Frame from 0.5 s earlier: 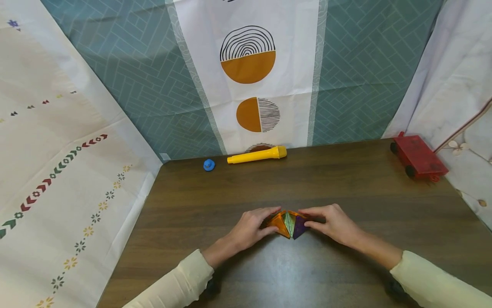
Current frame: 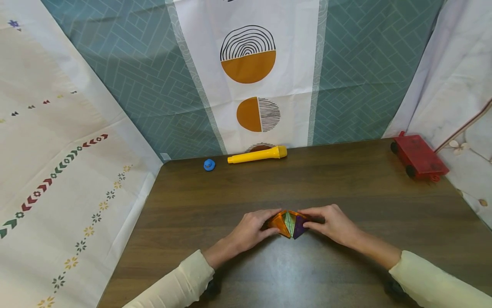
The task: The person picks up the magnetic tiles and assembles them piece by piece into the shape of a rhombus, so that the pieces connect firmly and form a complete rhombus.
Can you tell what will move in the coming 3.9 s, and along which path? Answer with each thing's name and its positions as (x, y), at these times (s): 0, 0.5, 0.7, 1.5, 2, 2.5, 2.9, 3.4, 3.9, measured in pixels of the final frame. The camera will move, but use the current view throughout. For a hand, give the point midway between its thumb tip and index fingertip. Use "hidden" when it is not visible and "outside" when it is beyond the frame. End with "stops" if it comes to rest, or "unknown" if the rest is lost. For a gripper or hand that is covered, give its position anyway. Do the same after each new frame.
right hand: (299, 220) (298, 220) (296, 219) (290, 218) (291, 219) (289, 219) (289, 219) (298, 219) (297, 217)

